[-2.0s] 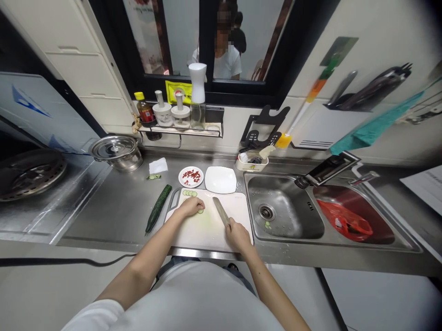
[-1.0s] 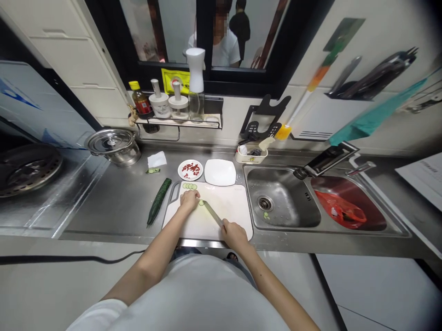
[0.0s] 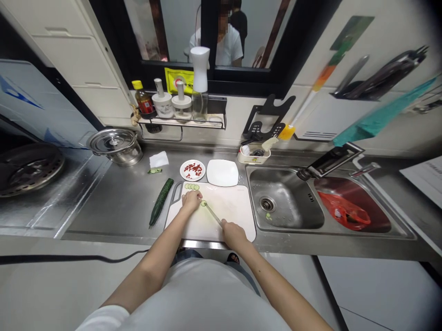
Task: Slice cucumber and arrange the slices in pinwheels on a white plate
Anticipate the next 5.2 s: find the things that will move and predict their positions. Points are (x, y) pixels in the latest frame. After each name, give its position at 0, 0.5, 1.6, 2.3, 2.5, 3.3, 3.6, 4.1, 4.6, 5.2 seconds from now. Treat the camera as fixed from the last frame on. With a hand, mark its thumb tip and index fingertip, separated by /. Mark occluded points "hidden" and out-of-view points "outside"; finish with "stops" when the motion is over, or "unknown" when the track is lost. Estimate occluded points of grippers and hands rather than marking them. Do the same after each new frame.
kitchen knife with black handle: (217, 219) (216, 217) (217, 216) (220, 222) (223, 220) (228, 213) stops
round cucumber slice: (204, 204) (203, 204) (203, 203) (206, 204) (206, 204) (205, 205) (202, 210) (188, 205) stops
left hand: (200, 200)/(201, 198) (200, 199)/(201, 198) (200, 200)/(201, 198) (202, 201)/(202, 200) (203, 202)/(203, 201) (203, 204)/(203, 204) (200, 210)/(199, 209) (185, 204)/(185, 205) (183, 203)/(184, 204) (192, 192)/(193, 186)
right hand: (226, 229)/(223, 226) (225, 226)/(221, 223) (225, 224)/(222, 221) (230, 230)/(227, 229) (231, 229)/(229, 228) (233, 222)/(232, 221) stops

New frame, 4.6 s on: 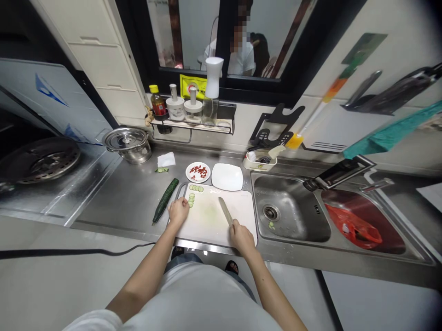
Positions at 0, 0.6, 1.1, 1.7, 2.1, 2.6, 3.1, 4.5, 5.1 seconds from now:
kitchen knife with black handle: (228, 217) (227, 217) (228, 218) (227, 217) (227, 217) (221, 225) (220, 224) (219, 221) (220, 221)
round cucumber slice: (201, 189) (201, 189) (201, 190) (208, 205) stops
left hand: (186, 203)/(187, 204) (196, 194)/(197, 188) (199, 191)/(200, 188) (206, 204)/(207, 202) stops
right hand: (233, 225)/(232, 224) (233, 226)/(232, 225) (233, 226)/(232, 225) (233, 225)/(231, 223) (233, 225)/(232, 224) (229, 233)/(227, 233) (228, 234)/(226, 233) (229, 229)/(224, 229) (229, 230)/(224, 229)

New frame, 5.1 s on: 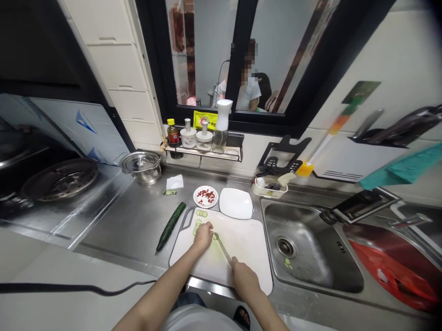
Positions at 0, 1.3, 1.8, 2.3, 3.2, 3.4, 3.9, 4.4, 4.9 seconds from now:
kitchen knife with black handle: (227, 255) (229, 258) (227, 258) (235, 264) (242, 252) stops
round cucumber slice: (215, 236) (215, 236) (214, 236) (215, 237) (215, 244) (209, 246) (195, 235) stops
left hand: (208, 232)/(212, 229) (208, 232)/(211, 229) (208, 232)/(211, 229) (212, 235)/(214, 234) (213, 243)/(212, 244) (206, 244)/(206, 245) (193, 235)/(192, 235) stops
right hand: (238, 268)/(231, 265) (239, 273)/(234, 268) (237, 271)/(232, 267) (245, 279)/(242, 278) (248, 263)/(247, 265) stops

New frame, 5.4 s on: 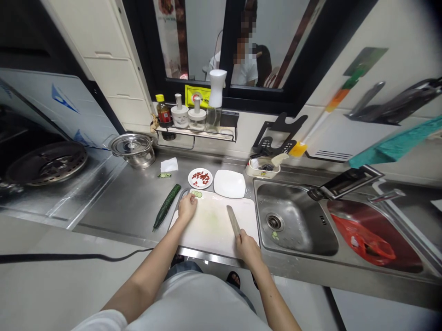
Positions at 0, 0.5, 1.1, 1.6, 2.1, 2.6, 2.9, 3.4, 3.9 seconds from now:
kitchen knife with black handle: (235, 226) (235, 226) (236, 227) (235, 226) (235, 227) (233, 227) (224, 233) stops
round cucumber slice: (200, 195) (199, 195) (206, 202) (208, 207) (210, 212) stops
left hand: (194, 200)/(195, 197) (198, 196)/(199, 193) (204, 201)/(205, 199) (210, 210)/(213, 213) (209, 211)/(210, 210) (205, 206)/(207, 207) stops
right hand: (240, 234)/(238, 237) (240, 234)/(239, 238) (240, 234)/(239, 237) (240, 234)/(238, 236) (240, 234)/(238, 237) (238, 235)/(237, 238) (231, 241)/(229, 243) (228, 240)/(227, 242) (230, 239)/(229, 239)

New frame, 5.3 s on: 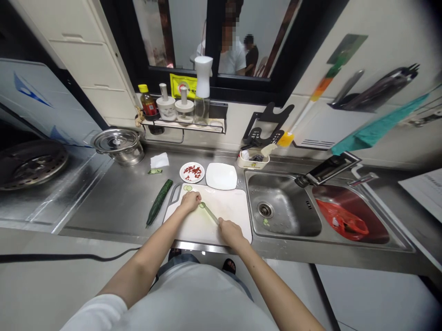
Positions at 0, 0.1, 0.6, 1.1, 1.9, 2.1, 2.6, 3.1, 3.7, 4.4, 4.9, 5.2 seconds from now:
kitchen knife with black handle: (215, 220) (215, 219) (214, 219) (215, 219) (215, 217) (216, 217) (217, 218) (227, 218) (226, 216) (222, 216) stops
round cucumber slice: (202, 205) (202, 205) (202, 205) (201, 205) (202, 205) (203, 205) (202, 205) (202, 206) (203, 205) (187, 213) stops
right hand: (223, 226)/(220, 224) (224, 227)/(220, 225) (224, 227)/(220, 225) (223, 225)/(219, 224) (224, 221)/(221, 221) (224, 220)/(221, 220) (226, 224)/(224, 224) (231, 228)/(232, 214) (231, 226)/(232, 230) (227, 229)/(229, 230) stops

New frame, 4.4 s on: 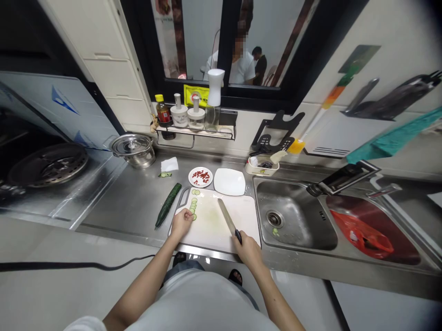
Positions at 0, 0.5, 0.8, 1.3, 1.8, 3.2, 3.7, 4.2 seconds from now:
kitchen knife with black handle: (230, 222) (230, 223) (229, 222) (230, 222) (229, 222) (228, 234) (228, 235) (230, 239)
round cucumber slice: (198, 192) (198, 192) (198, 192) (198, 192) (204, 195) (213, 214) stops
left hand: (193, 216)/(191, 217) (188, 216)/(189, 215) (192, 204)/(192, 200) (197, 193)/(196, 191) (201, 195)/(203, 194) (208, 209)/(210, 209) stops
right hand: (235, 236)/(237, 238) (234, 235)/(236, 237) (234, 234)/(235, 237) (235, 234)/(235, 237) (234, 234)/(235, 236) (235, 247)/(237, 249) (234, 248)/(237, 250) (238, 254)/(239, 256)

